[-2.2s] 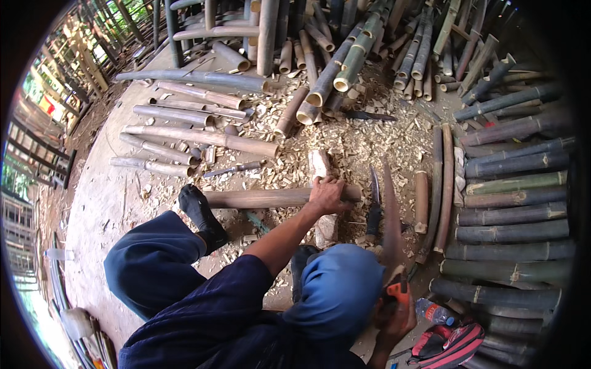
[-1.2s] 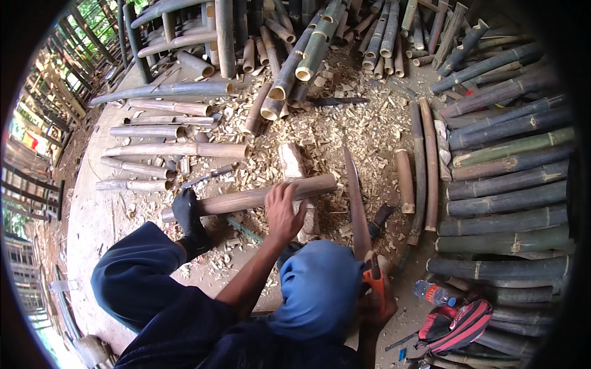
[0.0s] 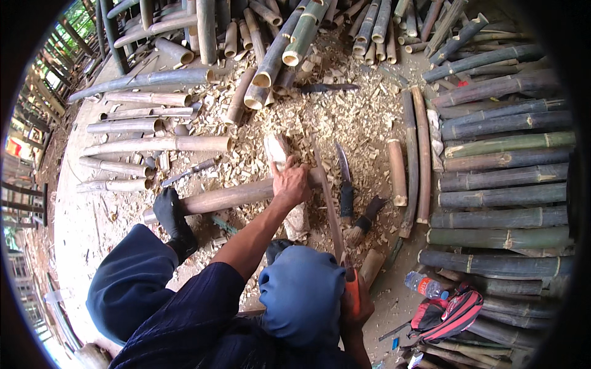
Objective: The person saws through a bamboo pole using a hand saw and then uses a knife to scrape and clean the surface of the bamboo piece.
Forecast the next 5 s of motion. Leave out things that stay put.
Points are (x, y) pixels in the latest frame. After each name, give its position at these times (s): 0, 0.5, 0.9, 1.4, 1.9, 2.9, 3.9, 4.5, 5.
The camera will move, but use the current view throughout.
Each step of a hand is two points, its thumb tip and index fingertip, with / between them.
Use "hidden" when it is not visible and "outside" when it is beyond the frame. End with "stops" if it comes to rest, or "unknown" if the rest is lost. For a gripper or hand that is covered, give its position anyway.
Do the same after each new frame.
hand saw with orange handle: (335, 231) (336, 225) (334, 231) (334, 212) (330, 190) (389, 275) (360, 212) (363, 217) (363, 217)
grey-brown bamboo pole: (233, 196) (234, 194) (232, 195) (234, 195) (235, 194) (245, 188) (182, 125) (171, 132) (171, 132)
left hand: (308, 188)/(303, 174) (302, 186)/(304, 174) (300, 184)/(300, 172) (303, 186)/(303, 173) (305, 189)/(303, 172) (260, 181)/(275, 143) (166, 136)/(176, 117) (121, 316)/(257, 323) (98, 317)/(144, 339)
right hand: (348, 277)/(351, 262) (345, 267)/(348, 254) (343, 278)/(348, 262) (344, 259)/(349, 243) (336, 224)/(339, 211) (379, 288)/(388, 272) (336, 267)/(349, 250) (382, 215)/(395, 206) (415, 209)/(431, 199)

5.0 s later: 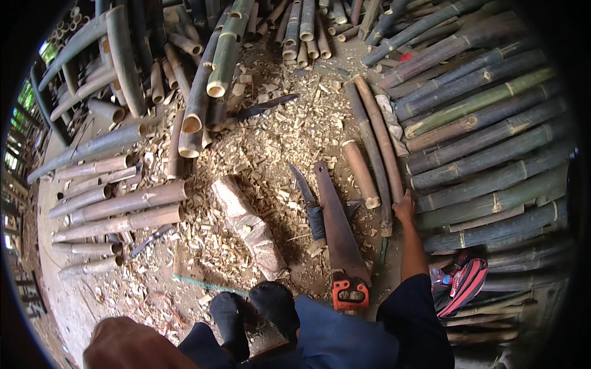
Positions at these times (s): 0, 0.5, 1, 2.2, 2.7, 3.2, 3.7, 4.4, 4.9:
hand saw with orange handle: (341, 240) (341, 240) (345, 237) (340, 238) (329, 256) (315, 237) (324, 262) (314, 228) (323, 256)
reddish-brown bamboo pole: (383, 138) (337, 154) (227, 237) (211, 243) stops
right hand: (394, 204)/(408, 189) (308, 268)/(315, 240) (318, 287)/(328, 274) (369, 303)/(372, 286) (366, 313)/(364, 289) (342, 289)/(343, 268) (342, 310)/(348, 288) (334, 272)/(337, 254) (340, 289)/(341, 271)

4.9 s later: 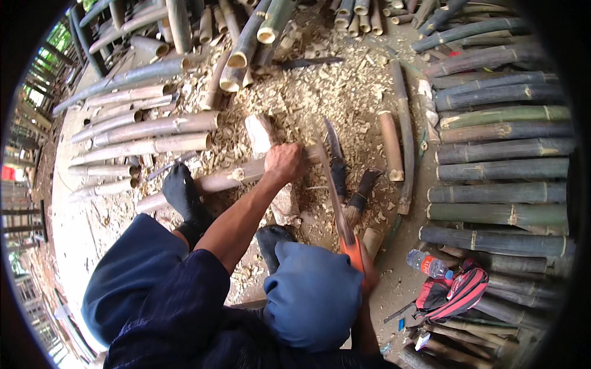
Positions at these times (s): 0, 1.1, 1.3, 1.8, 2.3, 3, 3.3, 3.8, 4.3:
hand saw with orange handle: (337, 210) (374, 223) (383, 216) (378, 210) (384, 210) (346, 212) (335, 215) (329, 199) (334, 225)
reddish-brown bamboo pole: (229, 177) (224, 173) (196, 152) (225, 155) (222, 183) (228, 182) (225, 182) stops
left hand: (305, 162)/(297, 158) (198, 170)/(204, 184) (193, 141)/(181, 137) (226, 165)/(226, 144) (313, 171)/(302, 142) (314, 150)/(296, 149) (313, 148)/(296, 153) (300, 170)/(294, 155) (289, 165)/(291, 156)
right hand: (348, 246)/(352, 229) (393, 264)/(389, 250) (404, 265)/(399, 256) (411, 260)/(397, 258) (415, 263)/(404, 258) (370, 272)/(371, 250) (362, 280)/(363, 258) (346, 259)/(349, 242) (343, 271)/(349, 254)

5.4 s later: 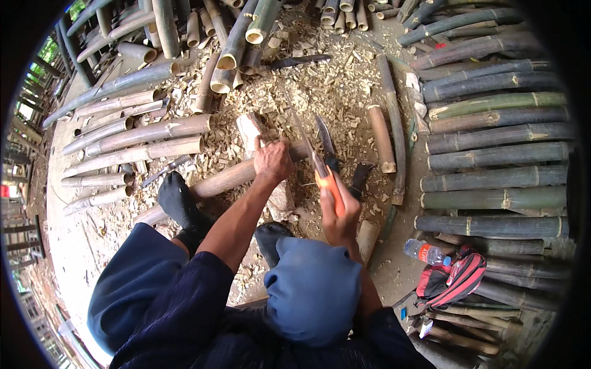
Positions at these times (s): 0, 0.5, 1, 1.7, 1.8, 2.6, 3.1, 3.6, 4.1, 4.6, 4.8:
hand saw with orange handle: (315, 159) (314, 160) (410, 245) hidden hidden hidden hidden hidden hidden hidden hidden
reddish-brown bamboo pole: (223, 181) (222, 183) (224, 185) (224, 185) (224, 185) (370, 63) (395, 109) (397, 116) stops
slim dark carving knife: (164, 172) (164, 172) (164, 172) (164, 172) (164, 172) (164, 172) (164, 172) (164, 172) (164, 170) (297, 140) (351, 127)
left hand: (282, 158)/(284, 153) (285, 162)/(282, 152) (255, 142)/(256, 117) (210, 216)/(220, 218) (209, 214)/(221, 216) (240, 197)/(242, 175) (223, 218)/(221, 210) (171, 180)/(165, 166) (162, 178)/(157, 170) (274, 174)/(263, 147) (248, 196)/(247, 187)
right hand: (324, 189)/(328, 172) (327, 192)/(332, 171) (392, 278)/(407, 266) (335, 217)/(344, 189) (312, 197)/(313, 166) (361, 169)/(378, 164) (413, 166)/(424, 159) (332, 200)/(339, 196) (349, 201)/(366, 194) (293, 170)/(294, 158) (351, 143)/(356, 139)

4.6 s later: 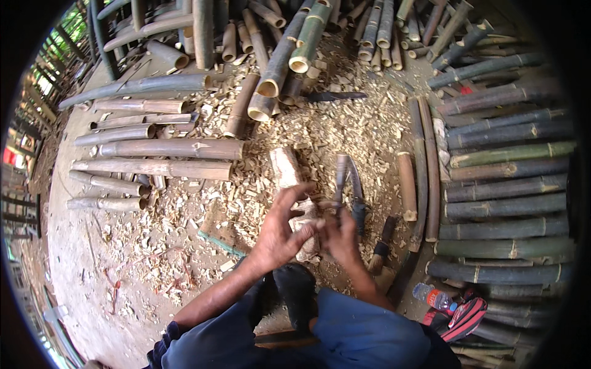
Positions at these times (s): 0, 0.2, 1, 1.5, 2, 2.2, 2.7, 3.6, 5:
long pale bamboo pole: (150, 167) (150, 167) (150, 162) (183, 211) (185, 217) (197, 216) (198, 214) (191, 223) (191, 223)
large knife with black wrapped handle: (357, 198) (357, 198) (357, 198) (357, 198) (357, 198) (357, 198) (357, 198) (365, 201) (316, 225)
slim dark carving knife: (341, 184) (387, 173) (401, 158) stops
thin bamboo sliver: hidden hidden hidden hidden (341, 238) (357, 241) hidden hidden hidden
left hand: (321, 222)/(312, 190) (284, 234)/(282, 224) (164, 155)/(164, 164) (185, 217)/(189, 209) (208, 218)/(202, 213) (223, 212)/(218, 212) (236, 231)/(228, 199) (224, 228)/(224, 219) (231, 219)/(226, 219)
right hand: (332, 214)/(333, 201) (385, 189)/(389, 186) (303, 235)/(327, 209) (302, 230)/(324, 204) (343, 242)/(346, 227) (383, 240)/(384, 238) (322, 227)/(343, 205) (358, 221)/(375, 206) (330, 240)/(339, 229)

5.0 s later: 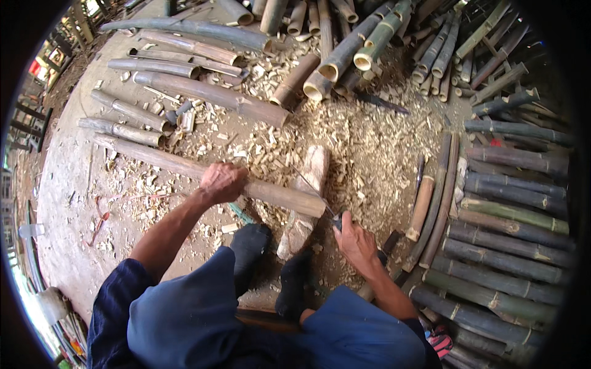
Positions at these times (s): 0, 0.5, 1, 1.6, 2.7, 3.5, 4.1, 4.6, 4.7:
large knife with black wrapped handle: (328, 209) (314, 197) (321, 199) (330, 202) (324, 201) (333, 198) (325, 197) (319, 192) (331, 205)
left hand: (243, 182)/(238, 180) (239, 182)/(236, 178) (238, 180)/(236, 175) (227, 186)/(229, 180) (233, 183)/(235, 176) (233, 185)/(235, 169) (232, 187)/(234, 183) (235, 184)/(236, 174) (236, 184)/(237, 175)

